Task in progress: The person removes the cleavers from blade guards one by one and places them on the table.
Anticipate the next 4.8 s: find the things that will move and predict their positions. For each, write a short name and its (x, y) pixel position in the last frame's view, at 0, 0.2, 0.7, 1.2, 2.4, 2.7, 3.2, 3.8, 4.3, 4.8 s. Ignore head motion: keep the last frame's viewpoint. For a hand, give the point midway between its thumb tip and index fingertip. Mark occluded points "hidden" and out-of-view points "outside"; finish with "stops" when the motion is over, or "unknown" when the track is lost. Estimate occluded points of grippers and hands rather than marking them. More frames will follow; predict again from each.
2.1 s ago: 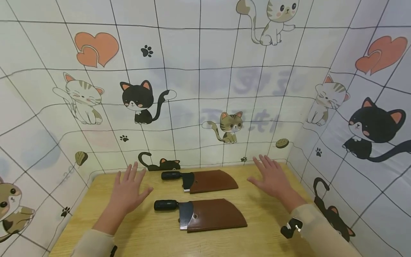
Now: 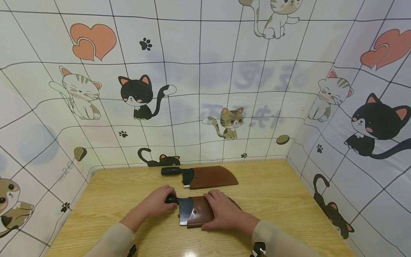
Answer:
black-handled cleaver: (186, 209) (186, 206) (188, 203) (191, 204) (190, 204) (189, 203) (189, 200) stops
brown leather blade guard: (214, 211) (214, 209) (217, 206) (219, 207) (220, 206) (221, 205) (221, 203) (222, 203) (226, 201) (227, 202)
left hand: (178, 202) (178, 200) (178, 198) (180, 199) (179, 198) (177, 197) (175, 194) (174, 194) stops
right hand: (204, 211) (205, 209) (206, 206) (207, 207) (211, 208) (214, 207) (215, 204) (214, 203) (218, 202) (218, 202)

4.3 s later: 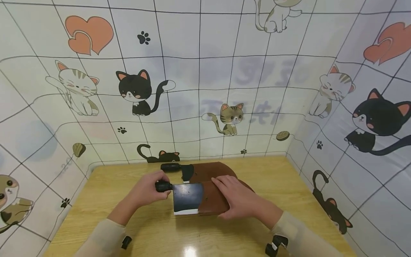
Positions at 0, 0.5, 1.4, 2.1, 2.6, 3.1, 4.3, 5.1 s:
brown leather blade guard: (225, 198) (226, 198) (230, 197) (231, 197) (232, 197) (234, 196) (236, 195) (238, 196)
right hand: (217, 198) (217, 198) (220, 198) (221, 198) (223, 197) (224, 197) (227, 197) (229, 197)

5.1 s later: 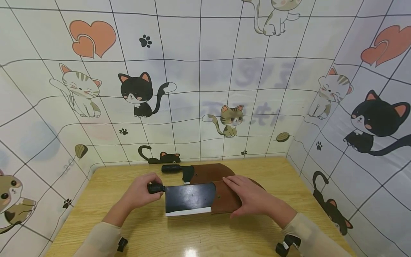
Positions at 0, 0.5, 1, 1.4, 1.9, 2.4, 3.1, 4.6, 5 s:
black-handled cleaver: (179, 198) (177, 198) (174, 199) (172, 199) (170, 202) (170, 205) stops
brown leather blade guard: (238, 196) (241, 195) (243, 195) (245, 196) (246, 197) (245, 201) (246, 202) (241, 204) (241, 204)
left hand: (164, 191) (163, 191) (159, 191) (157, 192) (156, 195) (155, 198) (156, 199) (165, 185) (174, 174)
right hand: (229, 198) (232, 197) (234, 197) (236, 198) (239, 199) (238, 202) (239, 203) (232, 189) (223, 179)

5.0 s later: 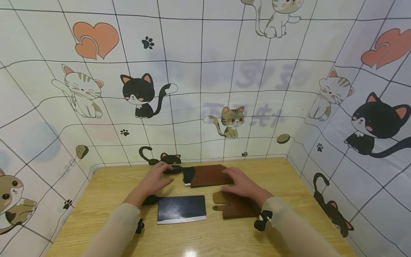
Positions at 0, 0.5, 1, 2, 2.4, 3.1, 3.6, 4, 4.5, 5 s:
left hand: (175, 175) (181, 170) (182, 168) (183, 169) (183, 168) (184, 163) (181, 165) (182, 163) (179, 163) (179, 162)
right hand: (224, 180) (215, 175) (209, 174) (206, 175) (206, 174) (207, 172) (206, 173) (207, 172) (211, 172) (211, 171)

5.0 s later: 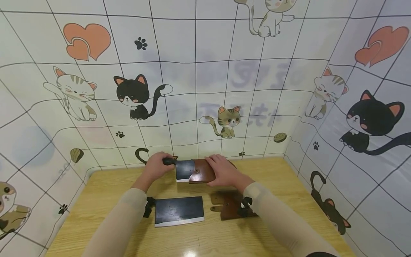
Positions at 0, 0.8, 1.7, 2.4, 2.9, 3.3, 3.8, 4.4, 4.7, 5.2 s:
black-handled cleaver: (184, 168) (185, 169) (185, 169) (184, 168) (184, 168) (182, 168) (181, 168) (178, 168) (177, 168) (174, 169)
brown leather blade guard: (212, 171) (213, 171) (214, 171) (218, 170) (220, 170) (221, 170) (222, 169) (225, 168) (227, 168) (230, 168)
left hand: (175, 163) (177, 163) (177, 163) (175, 162) (174, 162) (172, 162) (171, 162) (168, 162) (166, 162) (163, 162)
right hand: (208, 171) (209, 172) (210, 171) (214, 170) (216, 170) (217, 170) (217, 169) (221, 169) (222, 169) (225, 169)

